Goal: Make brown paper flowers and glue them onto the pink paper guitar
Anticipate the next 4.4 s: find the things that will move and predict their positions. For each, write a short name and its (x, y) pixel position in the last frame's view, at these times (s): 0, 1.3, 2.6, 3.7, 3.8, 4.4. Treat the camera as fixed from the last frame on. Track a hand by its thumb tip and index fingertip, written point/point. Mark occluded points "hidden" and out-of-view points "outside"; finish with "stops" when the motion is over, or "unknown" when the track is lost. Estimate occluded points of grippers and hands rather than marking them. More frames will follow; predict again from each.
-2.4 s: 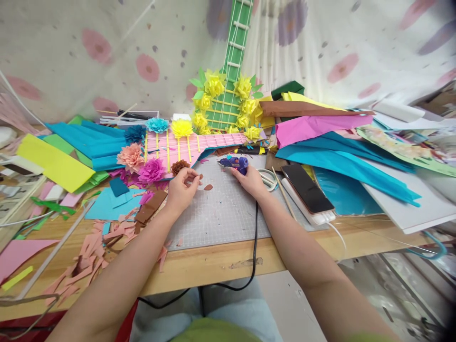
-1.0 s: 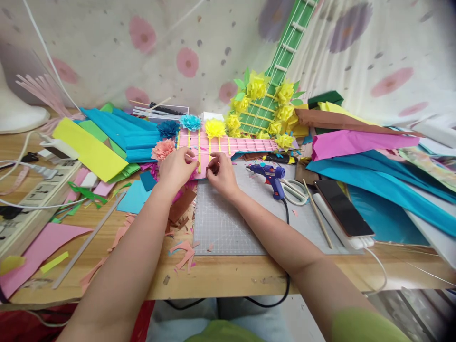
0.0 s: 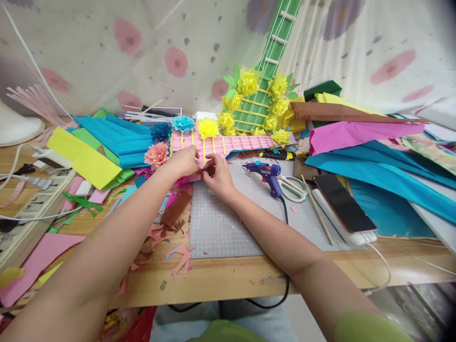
left hand: (198, 166)/(198, 158) (200, 152)/(197, 154) (230, 191)/(234, 190) (230, 187)/(229, 184) (228, 187)/(228, 183) (231, 187)/(219, 174)
right hand: (206, 173)/(203, 159) (206, 172)/(203, 158) (269, 167)/(267, 167) (256, 175)/(262, 178) (262, 170)/(263, 173) (260, 189)/(260, 187)

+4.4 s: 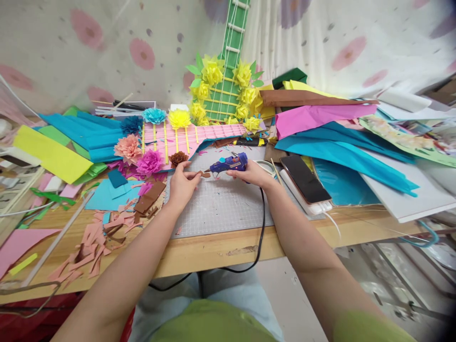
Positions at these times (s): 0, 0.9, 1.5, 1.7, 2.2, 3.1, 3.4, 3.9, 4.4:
brown paper petal: (206, 175) (206, 175) (206, 175) (206, 175) (205, 169) (206, 169) (204, 170) (206, 169) (200, 166)
left hand: (201, 174)/(192, 163) (202, 174)/(191, 165) (204, 176)/(195, 165) (203, 174)/(196, 162) (204, 168)/(193, 158) (205, 169)/(192, 163) (206, 170)/(190, 167) (190, 170)/(181, 146) (184, 162)/(184, 144)
right hand: (226, 173)/(230, 172) (224, 172)/(227, 170) (225, 169)/(228, 170) (227, 161)/(230, 163) (226, 158)/(229, 157) (205, 171)/(210, 174) (203, 172)/(208, 171) (207, 168)/(212, 169) (201, 167)/(203, 166)

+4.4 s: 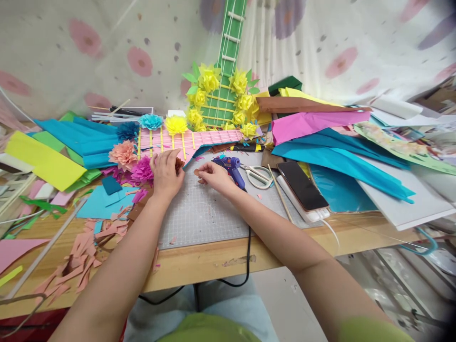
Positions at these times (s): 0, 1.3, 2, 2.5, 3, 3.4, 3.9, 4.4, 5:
brown paper petal: (197, 172) (182, 166) (183, 165) (181, 164) hidden hidden hidden hidden hidden
left hand: (180, 168)/(181, 151) (176, 168)/(173, 154) (175, 167)/(171, 154) (175, 168)/(173, 154) (169, 166)/(168, 156) (202, 184)/(204, 177) (200, 183)/(202, 182) (202, 181)/(205, 180) (203, 181)/(201, 182)
right hand: (198, 173)/(200, 172) (182, 169)/(189, 161) (186, 170)/(184, 160) (183, 169)/(183, 156) (202, 136)/(209, 123) (239, 148)/(238, 152) (221, 171)/(225, 168) (223, 170)/(226, 170) (225, 166)/(228, 169)

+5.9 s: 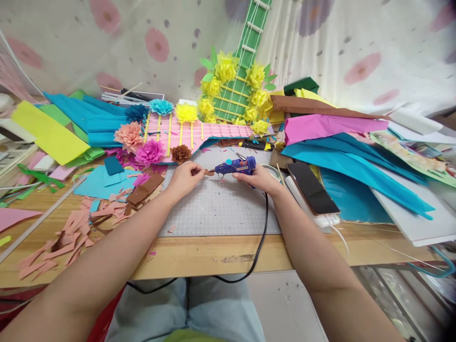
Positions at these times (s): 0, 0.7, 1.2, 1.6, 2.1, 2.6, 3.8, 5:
blue hot glue gun: (239, 167) (238, 167) (238, 166) (238, 166) (245, 156) (240, 155) (235, 157) (235, 157)
brown paper petal: (209, 172) (209, 173) (210, 173) (209, 167) (209, 168) (205, 164) (194, 158) (183, 161)
left hand: (204, 171)/(201, 176) (205, 171)/(202, 175) (205, 172)/(203, 176) (207, 172)/(204, 176) (207, 172)/(207, 174) (206, 163)/(205, 167) (179, 149)/(170, 132) (182, 156)/(169, 128)
right hand: (231, 176)/(235, 177) (231, 175)/(236, 177) (230, 174)/(235, 176) (230, 174)/(236, 176) (235, 160)/(240, 167) (244, 154)/(252, 147) (195, 160)/(204, 157) (182, 163)/(184, 161)

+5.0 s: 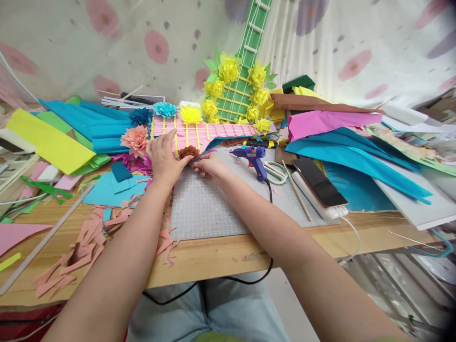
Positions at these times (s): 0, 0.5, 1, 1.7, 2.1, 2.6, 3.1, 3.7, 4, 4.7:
brown paper petal: hidden hidden hidden hidden (217, 168) (219, 170) (214, 172) (214, 173) (217, 174) (218, 177)
left hand: (191, 157)/(177, 130) (190, 156)/(177, 131) (186, 152)/(173, 128) (189, 163)/(187, 132) (193, 162)/(195, 136) (216, 177)/(221, 166) (209, 173)/(216, 165) (212, 174)/(215, 166) (216, 175)/(210, 157) (216, 174)/(208, 158)
right hand: (191, 165)/(193, 162) (194, 162)/(195, 160) (196, 159)/(197, 157) (197, 159)/(200, 156) (227, 145)/(234, 138) (261, 147)/(260, 150) (242, 165)/(247, 164) stops

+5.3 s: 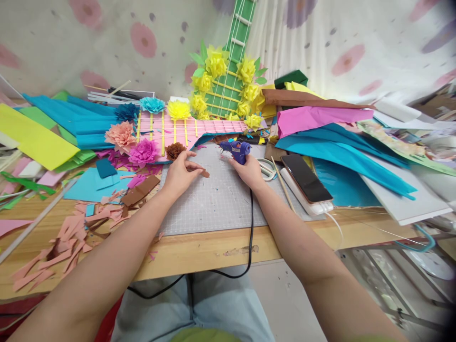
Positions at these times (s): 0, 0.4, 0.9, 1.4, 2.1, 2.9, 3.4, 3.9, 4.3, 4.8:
blue hot glue gun: (238, 150) (246, 145) (236, 160) (232, 162) (233, 161) (239, 151) (237, 151) stops
brown paper petal: (205, 174) (201, 165) (201, 167) (201, 168) (201, 168) (178, 146) (153, 139) (149, 141) (152, 146) (162, 151)
left hand: (202, 170)/(197, 157) (201, 166)/(191, 155) (201, 169)/(190, 157) (202, 169)/(190, 156) (201, 170)/(190, 156) (178, 147)/(164, 135) (153, 143)/(136, 126) (150, 144)/(132, 126) (152, 148)/(137, 134) (162, 154)/(153, 137)
right hand: (229, 159)/(233, 159) (233, 153)/(236, 153) (229, 168)/(237, 175) (225, 171)/(230, 172) (226, 169)/(229, 171) (229, 157)/(236, 164) (237, 153)/(253, 142) (161, 156)/(162, 131) (166, 155)/(160, 135) (175, 154)/(171, 140)

